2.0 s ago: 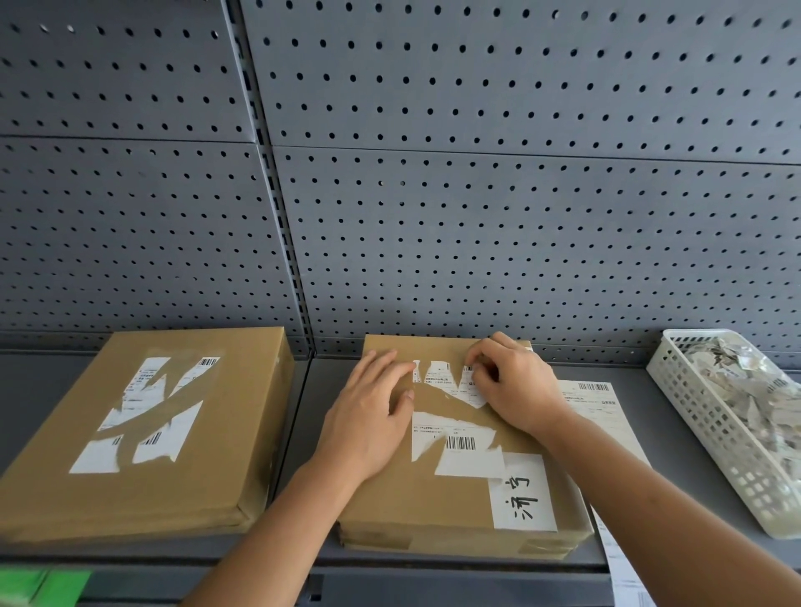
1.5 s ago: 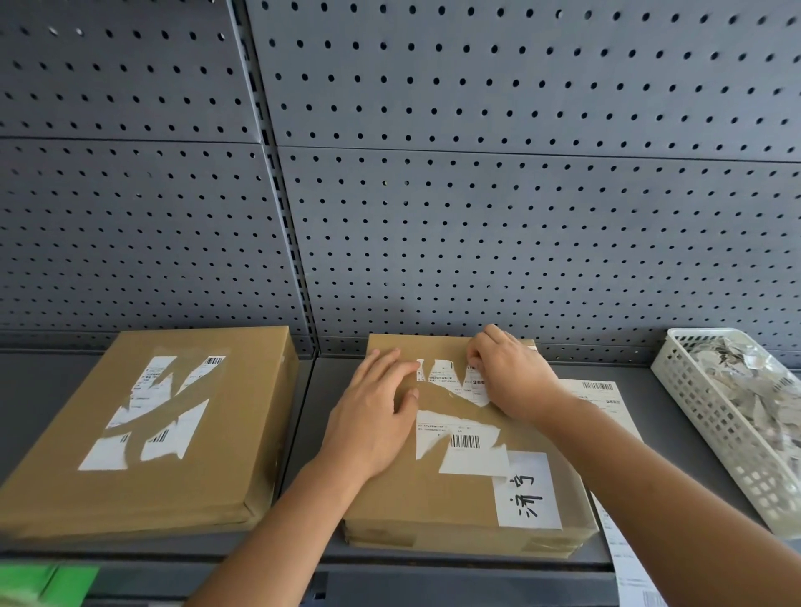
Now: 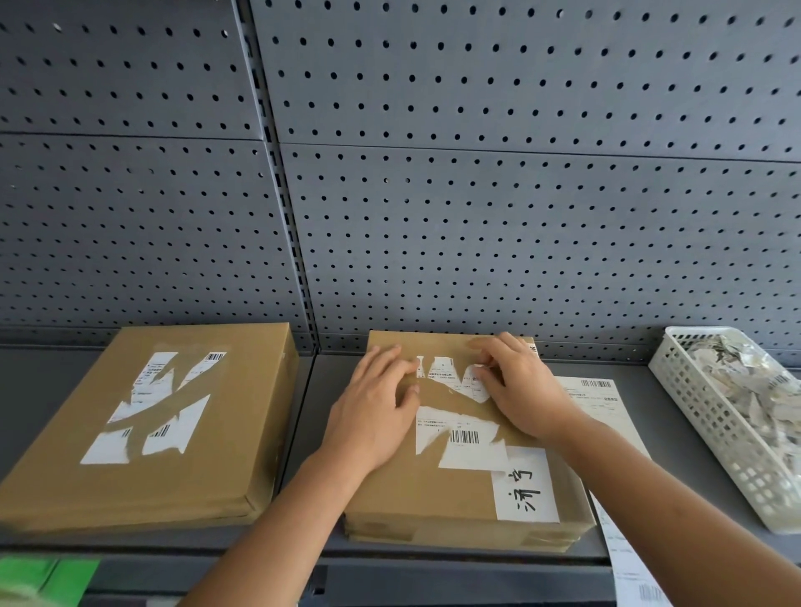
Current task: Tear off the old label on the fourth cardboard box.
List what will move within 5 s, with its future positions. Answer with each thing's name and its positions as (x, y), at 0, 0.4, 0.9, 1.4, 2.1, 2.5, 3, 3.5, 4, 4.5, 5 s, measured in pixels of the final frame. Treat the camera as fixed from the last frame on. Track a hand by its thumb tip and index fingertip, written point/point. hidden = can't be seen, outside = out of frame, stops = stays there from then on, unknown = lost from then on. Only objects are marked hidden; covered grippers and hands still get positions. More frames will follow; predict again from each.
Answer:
wad of torn white label scraps: (474, 374) (480, 381) (487, 393) (536, 362) hidden hidden hidden hidden hidden hidden hidden
right hand: (479, 368)/(468, 351) (486, 375)/(480, 378) (495, 391)/(487, 393) (512, 356)/(529, 365) (468, 349)/(449, 355) (452, 351)/(434, 358) (451, 349)/(437, 359) (459, 349)/(446, 358) (451, 356)/(435, 358) (444, 361)/(436, 359) (455, 356)/(444, 361)

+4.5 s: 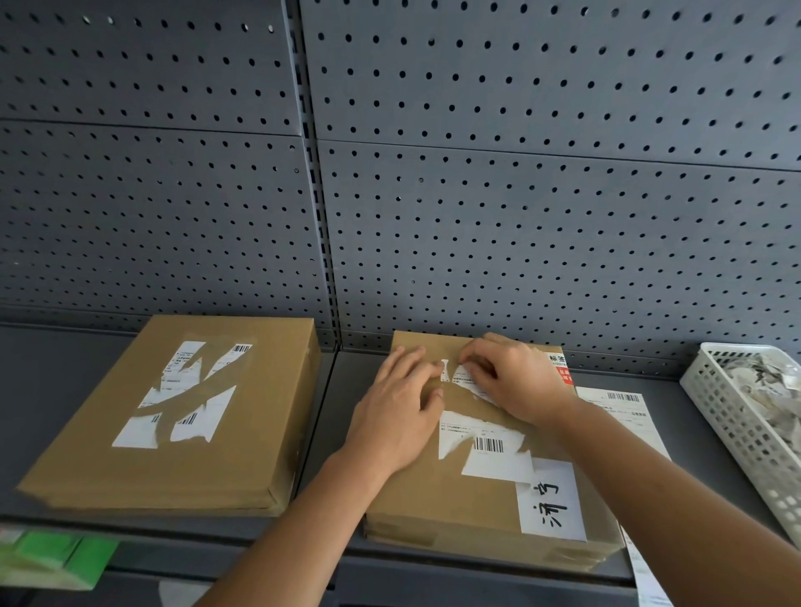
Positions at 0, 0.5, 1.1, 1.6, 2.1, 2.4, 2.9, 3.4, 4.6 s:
wad of torn white label scraps: hidden hidden (484, 379) (505, 384) (500, 386) (537, 377) (508, 362) hidden hidden
right hand: (468, 365)/(460, 363) (480, 361)/(469, 365) (491, 366)/(485, 371) (489, 385)/(481, 364) (500, 384)/(502, 394) (545, 373)/(517, 367) (483, 350)/(494, 381) (458, 351)/(443, 361) (462, 355)/(445, 359)

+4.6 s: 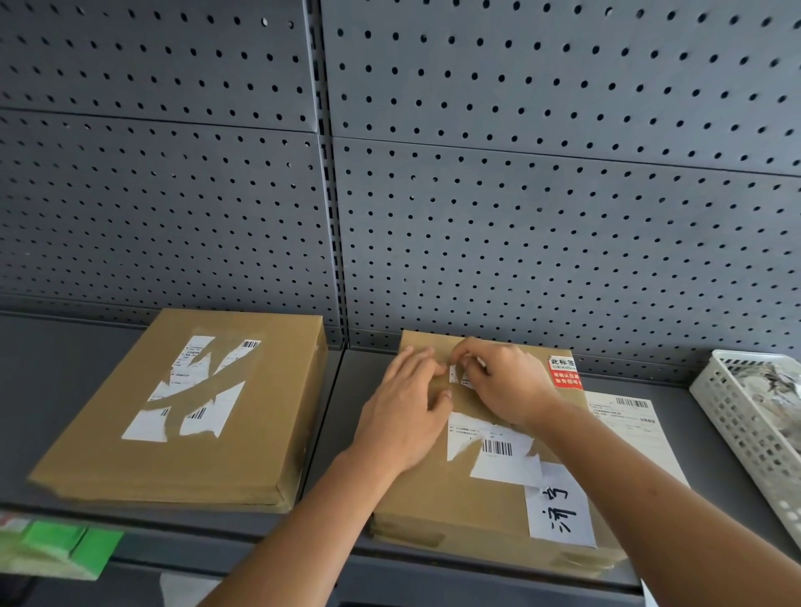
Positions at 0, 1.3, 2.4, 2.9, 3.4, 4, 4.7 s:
wad of torn white label scraps: hidden (526, 358) (519, 375) (552, 388) (726, 407) outside outside
right hand: (471, 356)/(454, 360) (508, 355)/(520, 363) (498, 374)/(519, 366) (545, 387)/(550, 376) (725, 386)/(738, 403) outside outside

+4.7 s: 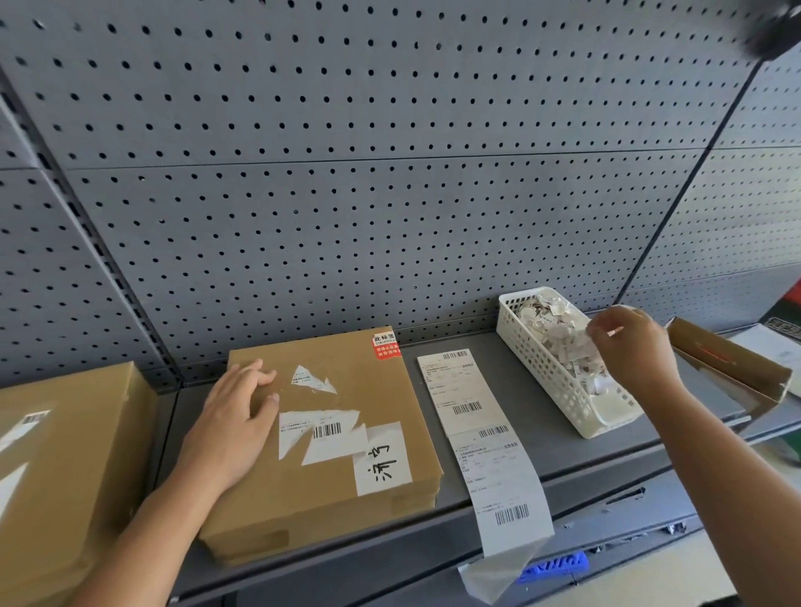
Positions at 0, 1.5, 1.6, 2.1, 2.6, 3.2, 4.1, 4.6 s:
right hand: (593, 326)/(591, 324) (308, 356)/(302, 366) (309, 356)/(302, 367) (313, 356)/(306, 366) (310, 357)/(302, 368) (310, 354)/(303, 364) (308, 362)/(299, 368) (306, 359)/(302, 367)

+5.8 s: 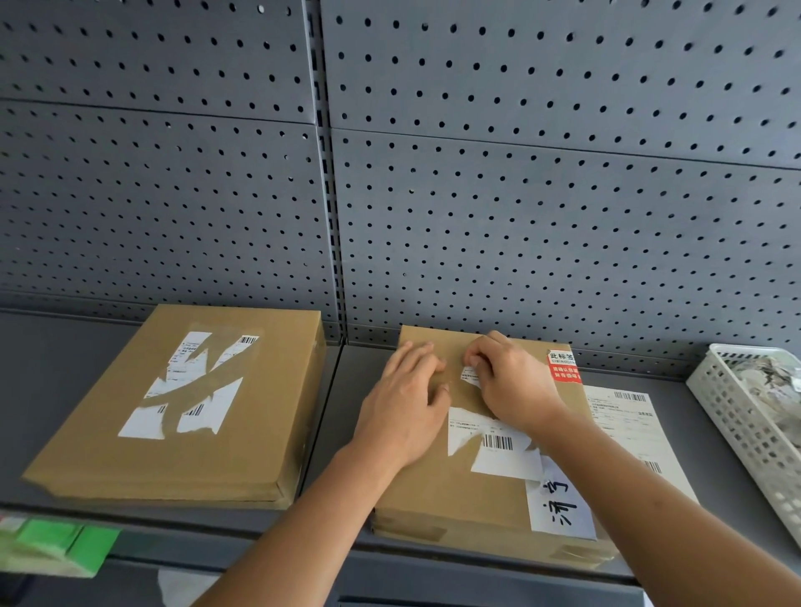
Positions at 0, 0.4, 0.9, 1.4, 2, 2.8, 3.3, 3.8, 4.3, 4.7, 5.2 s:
torn white label strip: (471, 375) (471, 375) (471, 375) (471, 375) (471, 375) (471, 375) (471, 375) (471, 375) (471, 375) (487, 383) (510, 395)
right hand: (480, 358)/(470, 366) (483, 362)/(472, 369) (486, 355)/(476, 360) (484, 368)/(471, 361) (473, 362)/(470, 362) (475, 358)/(471, 358) (487, 359)/(479, 361) (493, 368)/(472, 361) (476, 363)/(470, 360) (496, 375)/(489, 377) (529, 391)/(522, 395)

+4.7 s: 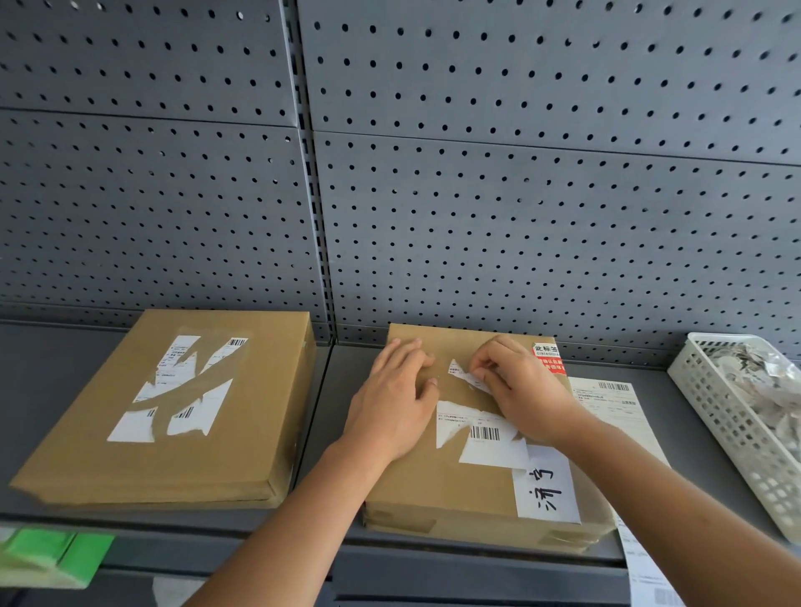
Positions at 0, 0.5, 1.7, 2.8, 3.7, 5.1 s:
torn white label strip: (473, 377) (494, 386) (530, 373) (509, 378) stops
right hand: (482, 369)/(475, 371) (514, 383)/(507, 388) (536, 366)/(515, 358) (497, 395)/(496, 389) (495, 384)/(492, 391) (495, 383)/(493, 385)

